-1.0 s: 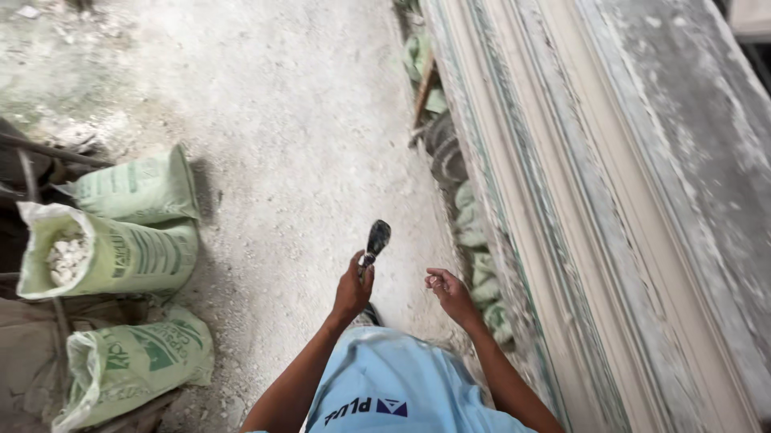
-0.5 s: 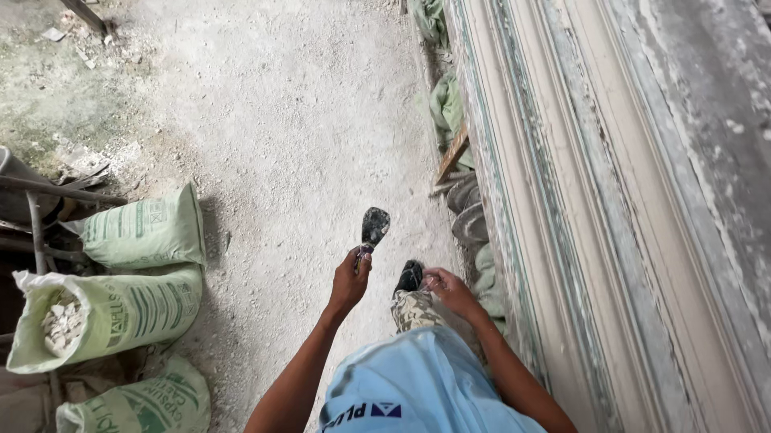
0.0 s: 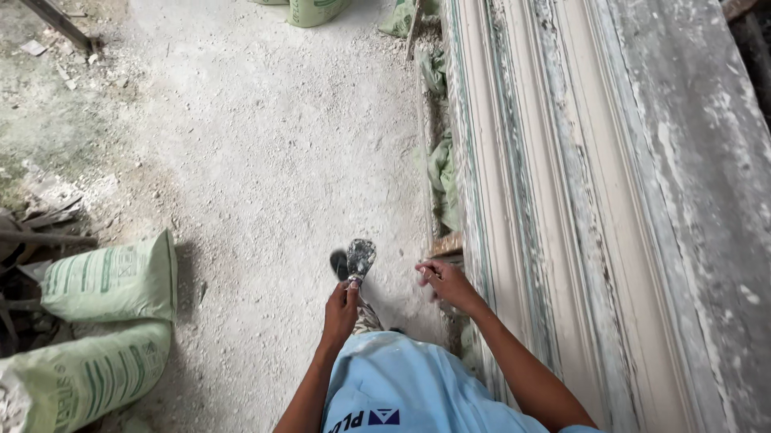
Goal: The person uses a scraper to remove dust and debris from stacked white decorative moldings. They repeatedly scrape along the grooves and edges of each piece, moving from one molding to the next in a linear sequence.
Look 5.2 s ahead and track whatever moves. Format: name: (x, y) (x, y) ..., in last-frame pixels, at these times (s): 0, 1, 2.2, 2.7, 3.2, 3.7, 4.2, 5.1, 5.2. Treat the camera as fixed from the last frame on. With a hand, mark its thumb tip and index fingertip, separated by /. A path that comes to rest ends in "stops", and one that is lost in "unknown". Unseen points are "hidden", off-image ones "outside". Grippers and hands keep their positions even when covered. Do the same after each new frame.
metal scraper with dark handle: (358, 265) (414, 60) (529, 31) (527, 46) (525, 38) (526, 51) (520, 2) (530, 42) (533, 88)
left hand: (354, 283)/(357, 280) (415, 58)/(409, 66) (515, 35)/(528, 27) (501, 58)/(505, 54) (505, 45)/(513, 36) (491, 17)/(506, 9) (485, 25)/(493, 22) (524, 36)/(527, 43) (524, 73)/(526, 79)
right hand: (423, 273)/(419, 271) (419, 86)/(419, 64) (528, 36)/(536, 36) (524, 43)/(528, 48) (521, 36)/(528, 40) (523, 49)/(519, 57) outside/(514, 13) (514, 176)/(533, 186) (513, 178)/(533, 187)

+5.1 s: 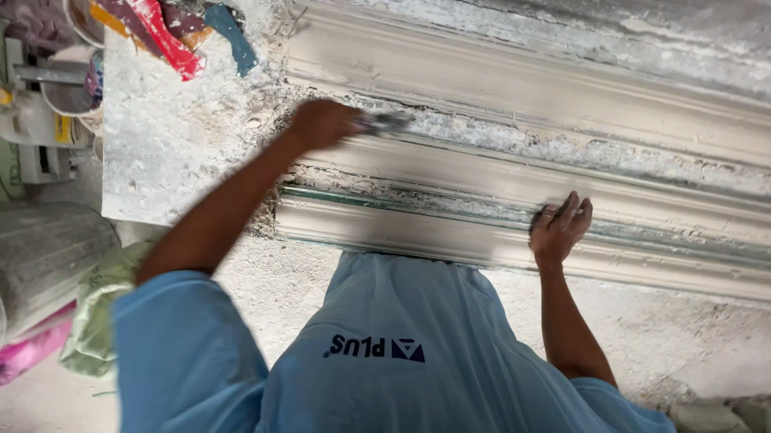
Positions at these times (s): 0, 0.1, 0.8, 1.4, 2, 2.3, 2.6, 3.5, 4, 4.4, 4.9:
metal scraper with dark handle: (375, 123) (444, 140) (402, 143) (440, 154) (450, 160) (382, 148) (462, 163) (499, 145) (493, 150) (475, 154) (462, 152)
left hand: (369, 135)/(369, 123) (418, 146)/(418, 137) (361, 152)/(381, 141) (404, 161)/(421, 153) (427, 162)/(436, 156) (366, 158)/(363, 147) (434, 163)/(438, 158) (491, 140)/(479, 139) (484, 151)/(488, 147) (460, 154)/(466, 151) (454, 155)/(458, 149)
right hand: (551, 207)/(575, 193) (551, 207)/(575, 193) (545, 211)/(571, 199) (547, 212)/(571, 198) (545, 213)/(571, 198) (543, 210)/(568, 199) (544, 212)/(568, 200) (546, 217)/(570, 200) (607, 229)/(631, 217) (607, 232)/(634, 220) (611, 239)/(632, 225)

